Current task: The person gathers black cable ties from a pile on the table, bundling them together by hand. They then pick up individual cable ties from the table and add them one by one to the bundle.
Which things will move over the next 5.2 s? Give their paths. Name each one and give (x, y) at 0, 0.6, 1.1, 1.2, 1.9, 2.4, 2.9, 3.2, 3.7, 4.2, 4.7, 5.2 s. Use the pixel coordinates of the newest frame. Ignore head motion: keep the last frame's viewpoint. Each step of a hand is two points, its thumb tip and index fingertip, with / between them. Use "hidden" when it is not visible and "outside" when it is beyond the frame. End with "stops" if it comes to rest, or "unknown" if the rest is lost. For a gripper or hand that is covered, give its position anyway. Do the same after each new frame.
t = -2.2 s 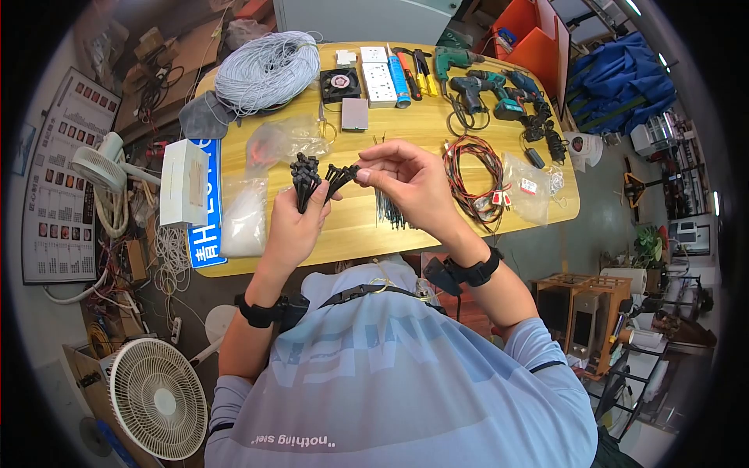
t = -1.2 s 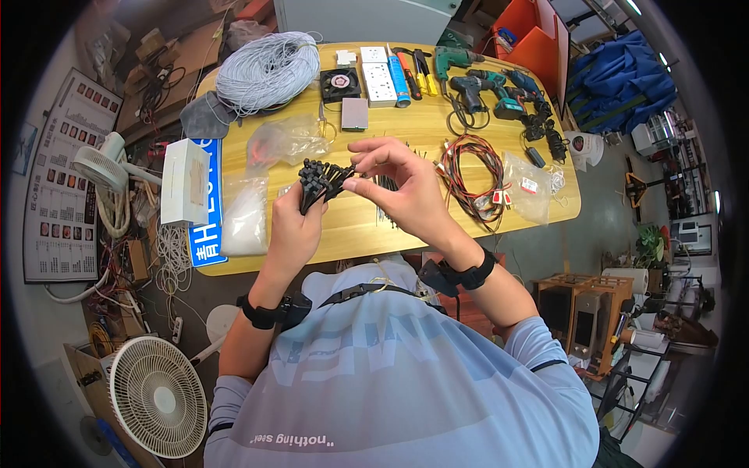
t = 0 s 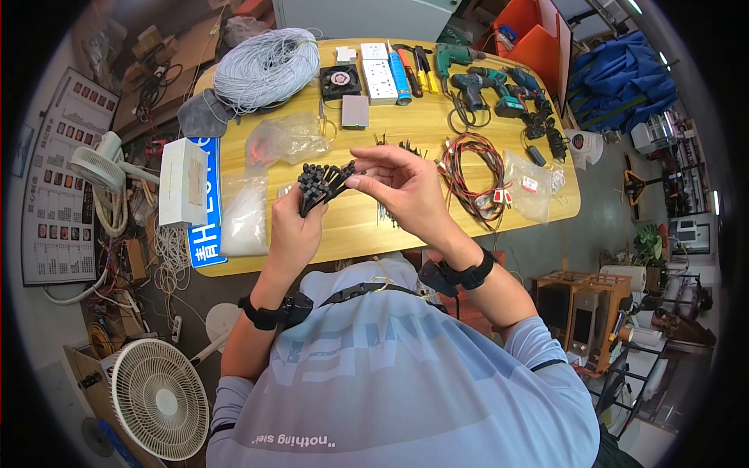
large bundle of black cable ties: (316, 190) (314, 189) (325, 195) (326, 194) (317, 191) (314, 191) (311, 191) (311, 191) (315, 189) (324, 197) (330, 200) (332, 206)
left hand: (323, 188)/(323, 195) (321, 186)/(321, 193) (334, 191)/(332, 199) (337, 192)/(333, 203) (332, 193)/(334, 197) (332, 193)/(335, 197) (331, 191)/(337, 198) (330, 188)/(335, 201) (333, 190)/(339, 200) (341, 201)/(345, 219) (345, 209)/(348, 224) (352, 214)/(351, 209)
right hand: (355, 179)/(352, 157) (355, 181)/(348, 167) (356, 180)/(353, 172) (356, 182)/(354, 170) (357, 179)/(353, 165) (355, 182)/(350, 171) (354, 184)/(356, 161) (357, 183)/(361, 169) (352, 186)/(355, 164) (346, 205)/(339, 188) (357, 187)/(354, 180) (352, 198)/(340, 184)

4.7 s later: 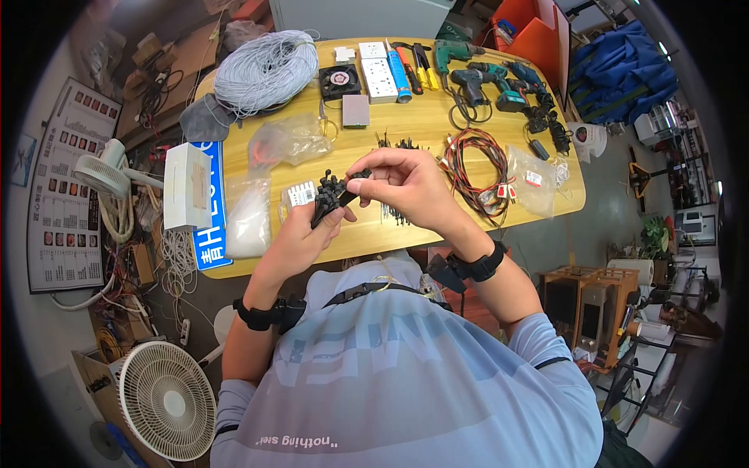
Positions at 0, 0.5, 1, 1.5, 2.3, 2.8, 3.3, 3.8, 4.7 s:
large bundle of black cable ties: (328, 199) (330, 204) (329, 214) (337, 215) (351, 225) (308, 202) (310, 209) (323, 191) (341, 173)
left hand: (343, 207)/(348, 222) (350, 212)/(350, 207) (341, 214)/(340, 208) (341, 223)/(342, 216) (350, 233)/(350, 230) (325, 194)/(324, 206) (328, 198)/(327, 211) (341, 182)/(340, 198) (361, 165)/(354, 187)
right hand: (354, 184)/(351, 177) (348, 196)/(337, 182) (323, 199)/(309, 182) (313, 230)/(324, 209) (346, 229)/(360, 211) (417, 177)/(423, 174) (417, 168)/(420, 167) (412, 161)/(422, 161) (419, 165)/(426, 169)

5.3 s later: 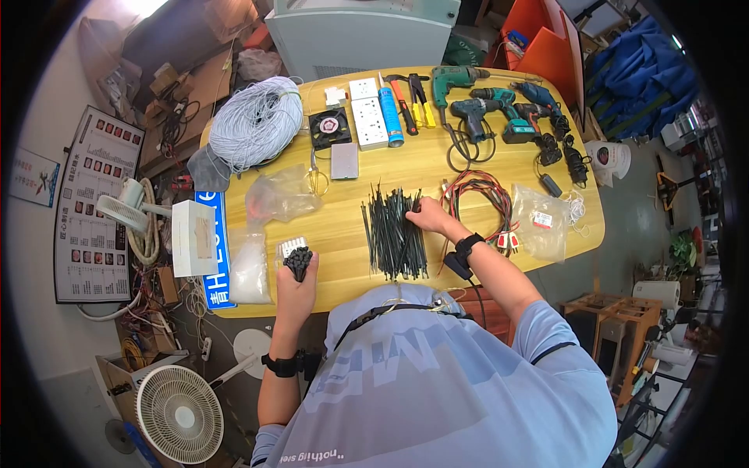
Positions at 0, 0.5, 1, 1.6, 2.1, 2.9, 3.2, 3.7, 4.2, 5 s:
large bundle of black cable ties: (298, 263) (298, 264) (299, 263) (291, 257) (294, 250) (306, 240) (302, 239) (304, 237) (303, 238) (297, 239)
small bunch of black cable ties: hidden hidden hidden (414, 194) (404, 203) (370, 184) (363, 185) (353, 179) (356, 187) (363, 196)
left hand: (315, 255)/(311, 275) (315, 255)/(310, 276) (315, 256)/(311, 277) (307, 250)/(310, 268) (312, 242)/(322, 250) (318, 215)/(334, 224) (309, 213)/(323, 220) (310, 205)/(326, 215) (311, 209)/(317, 221) (312, 219)/(318, 218)
right hand: (408, 215)/(417, 215) (408, 217)/(417, 219) (406, 212)/(415, 220) (410, 198)/(418, 208) (407, 196)/(412, 204) (384, 164)/(384, 176) (376, 170)/(374, 177) (362, 170)/(358, 170) (367, 175)/(364, 173) (394, 172)/(387, 171)

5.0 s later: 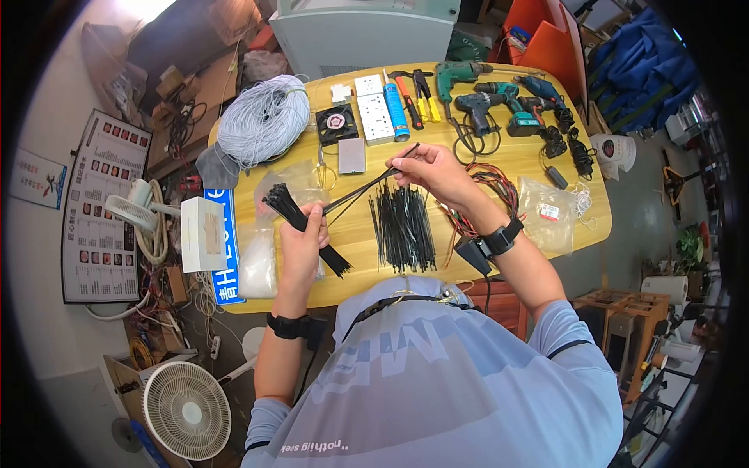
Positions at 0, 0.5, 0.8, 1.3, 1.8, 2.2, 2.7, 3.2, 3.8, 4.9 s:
large bundle of black cable ties: (305, 228) (309, 227) (308, 226) (311, 228) (320, 227) (324, 224) (319, 224) (326, 223) (328, 223) (338, 260)
small bunch of black cable ties: (370, 185) (362, 209) (337, 216) (349, 212) (350, 240) hidden hidden hidden hidden hidden
left hand: (319, 208)/(326, 207) (329, 213)/(332, 213) (327, 210)/(327, 208) (327, 212)/(334, 205) (353, 225)/(344, 222) (350, 228)/(345, 228) (336, 223)/(341, 241) (338, 229)/(338, 232) (337, 225)/(329, 245) (349, 249)/(344, 236)
right hand: (400, 160)/(393, 160) (370, 179)/(369, 174) (340, 220)/(337, 214) (360, 214)/(357, 212) (340, 219)/(348, 223) (335, 233)/(343, 230) (339, 226)/(344, 218) (335, 236)/(345, 226) (338, 220)/(336, 172) (323, 274)/(312, 245)

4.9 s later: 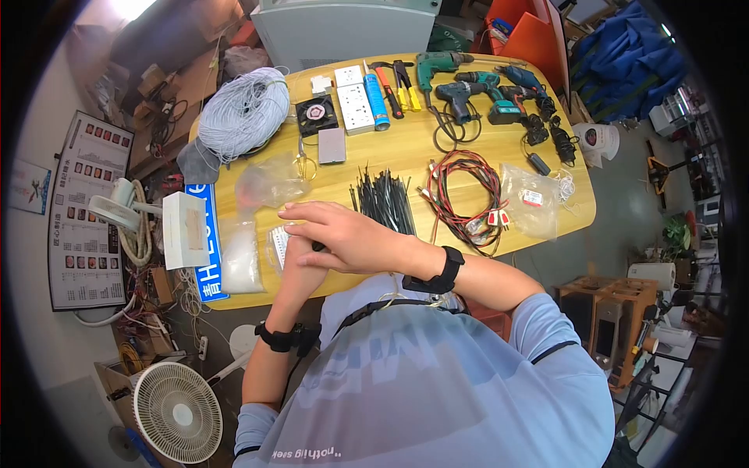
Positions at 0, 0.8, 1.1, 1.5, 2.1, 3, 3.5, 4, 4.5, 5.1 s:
large bundle of black cable ties: (318, 245) (243, 288) (237, 288) (243, 271) (263, 240) (242, 238) (230, 244) (230, 248) (232, 253) (223, 253)
small bunch of black cable ties: hidden hidden hidden (416, 214) (409, 217) (327, 201) (287, 234) (288, 239) (287, 246) (291, 246)
left hand: (329, 233)/(325, 221) (252, 281)/(254, 297) (243, 279)/(247, 296) (252, 264)/(251, 280) (272, 236)/(271, 256) (256, 217)/(261, 218) (242, 219)/(243, 220) (245, 228)/(244, 228) (252, 232)/(248, 238) (233, 227)/(233, 233)
right hand: (303, 257)/(292, 228) (394, 224)/(408, 222) (398, 219)/(413, 218) (408, 209)/(415, 215) (404, 210)/(401, 219) (336, 211)/(334, 227) (295, 240)/(300, 257) (297, 246)/(301, 262) (300, 250)/(305, 267) (306, 250)/(312, 266)

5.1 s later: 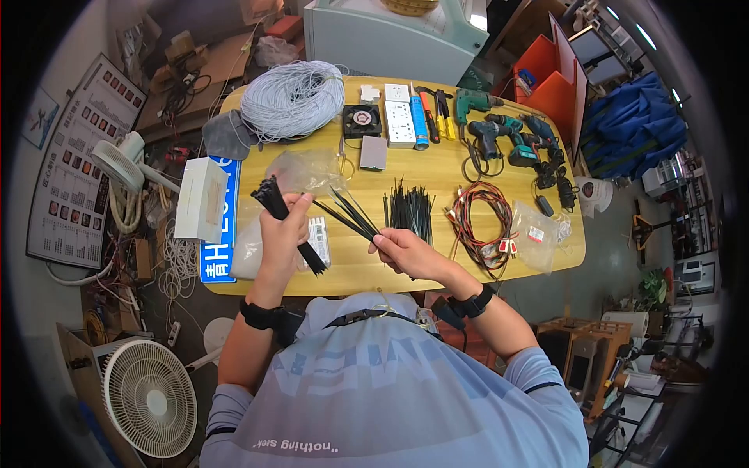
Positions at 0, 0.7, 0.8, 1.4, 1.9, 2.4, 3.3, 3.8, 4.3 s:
large bundle of black cable ties: (289, 223) (359, 250) (366, 253) (334, 243) (340, 239) (339, 235) (330, 232) (333, 226) (339, 231)
small bunch of black cable ties: (365, 230) (368, 207) (362, 210) (361, 245) (367, 232) (370, 217) (360, 222) (364, 210) (368, 214)
left hand: (310, 198)/(305, 204) (372, 247)/(377, 239) (373, 250)/(378, 242) (350, 244)/(356, 232) (346, 254)/(342, 252) (351, 243)/(346, 251) (352, 235)/(352, 244) (361, 214)/(360, 235) (364, 235)/(355, 243)
right hand: (376, 238)/(374, 255) (373, 203)/(362, 221) (369, 200)/(356, 221) (364, 250)/(372, 263) (379, 234)/(379, 225) (363, 224)/(362, 182) (366, 201)/(379, 226) (356, 213)/(356, 228) (357, 226)/(357, 230)

